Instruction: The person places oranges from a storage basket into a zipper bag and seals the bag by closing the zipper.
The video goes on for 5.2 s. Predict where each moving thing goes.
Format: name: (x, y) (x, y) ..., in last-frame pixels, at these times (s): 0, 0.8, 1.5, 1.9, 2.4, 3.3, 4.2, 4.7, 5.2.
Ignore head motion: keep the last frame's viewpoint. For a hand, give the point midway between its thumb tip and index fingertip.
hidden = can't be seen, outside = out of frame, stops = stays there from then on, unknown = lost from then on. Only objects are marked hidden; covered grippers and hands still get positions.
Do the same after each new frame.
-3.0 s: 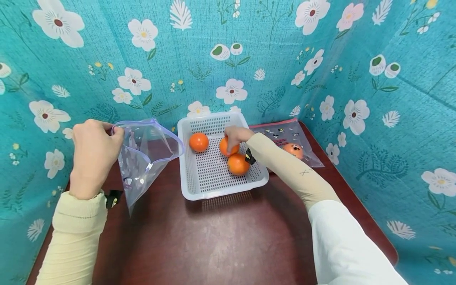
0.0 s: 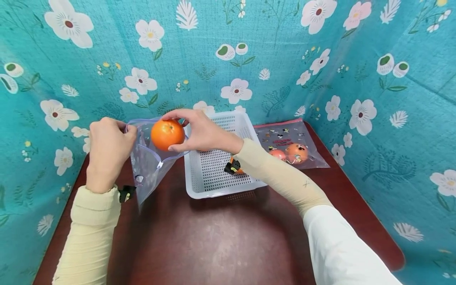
orange: (167, 135) (163, 141) (163, 141) (167, 148) (147, 181) (150, 175) (150, 178) (151, 179) (151, 182)
left hand: (130, 135) (132, 133) (132, 133) (130, 135) (122, 134) stops
right hand: (168, 134) (162, 141) (161, 141) (161, 138) (169, 130) (210, 138) (240, 160) (241, 164) (242, 166)

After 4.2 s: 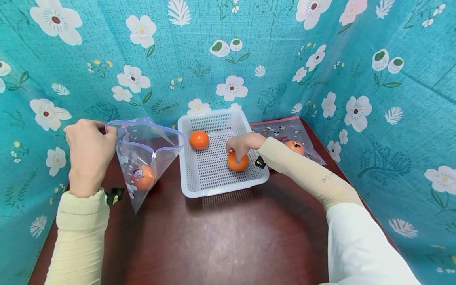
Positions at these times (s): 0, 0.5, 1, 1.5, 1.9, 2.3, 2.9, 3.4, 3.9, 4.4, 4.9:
orange: (238, 161) (238, 162) (238, 164) (230, 157) (218, 148) (204, 140) (192, 130) (182, 132) (175, 134) (171, 135) (167, 136)
right hand: (236, 158) (237, 162) (238, 164) (231, 158) (219, 150) (208, 141) (196, 131) (187, 131) (180, 134) (177, 134) (173, 135)

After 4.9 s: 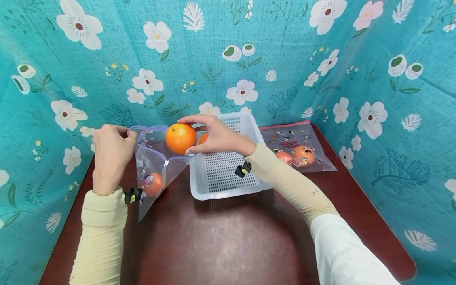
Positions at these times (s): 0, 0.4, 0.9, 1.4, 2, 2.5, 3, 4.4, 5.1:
orange: (181, 139) (176, 141) (173, 145) (172, 146) (166, 172) stops
left hand: (134, 136) (134, 136) (135, 134) (137, 132) (138, 134) (133, 131) (134, 127) stops
right hand: (185, 138) (178, 140) (172, 145) (169, 146) (179, 131) (200, 134) (205, 145) (212, 148) (210, 140)

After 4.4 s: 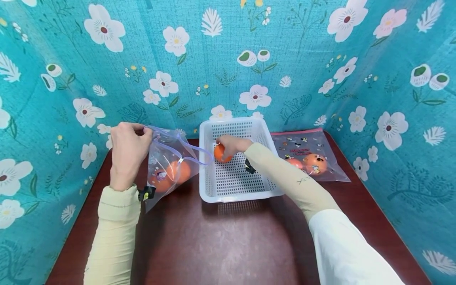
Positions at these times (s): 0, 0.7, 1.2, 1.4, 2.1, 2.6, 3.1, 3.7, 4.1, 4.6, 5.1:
small reddish orange: (222, 153) (222, 143) (220, 133) (219, 128) (211, 125) (201, 133) (194, 141) (193, 148) (192, 150) (192, 165) (193, 166)
right hand: (222, 151) (221, 143) (220, 133) (219, 128) (211, 125) (201, 131) (193, 139) (191, 146) (189, 150) (192, 146) (194, 157)

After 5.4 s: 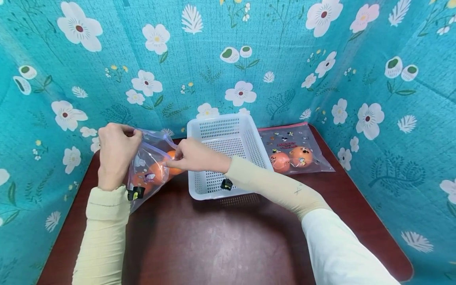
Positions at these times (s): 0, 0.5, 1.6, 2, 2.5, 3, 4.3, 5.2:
small reddish orange: (174, 162) (170, 158) (155, 160) hidden hidden hidden (173, 179) (174, 178)
left hand: (139, 131) (133, 131) (125, 132) (153, 132) (157, 141) (144, 146) (110, 164) (108, 162)
right hand: (177, 167) (172, 155) (163, 134) (163, 134) (167, 135) (174, 134) (185, 132) (187, 131)

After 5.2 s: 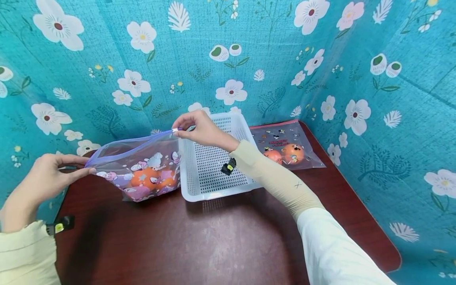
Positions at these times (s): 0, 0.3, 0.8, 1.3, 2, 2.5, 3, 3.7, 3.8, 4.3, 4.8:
clear zipper bag with purple zip: (140, 166) (137, 167) (132, 166) (130, 169) (130, 169) (129, 171) (133, 172) stops
orange: (135, 192) (133, 191) (128, 190) (124, 193) (123, 194) (123, 195) (123, 195) hidden hidden hidden hidden
orange: (145, 179) (142, 178) (138, 176) (134, 180) (134, 181) stops
small reddish orange: (165, 180) (164, 179) (161, 179) (158, 186) (159, 184) (158, 185) (158, 185) (160, 184) stops
left hand: (95, 166) (85, 167) (68, 156) (63, 154) (70, 155) (65, 157) (115, 143) (166, 141) (166, 141) (161, 138) (154, 139)
right hand: (177, 132) (176, 133) (176, 132) (177, 138) (176, 138) (177, 138) (175, 140) (168, 140) stops

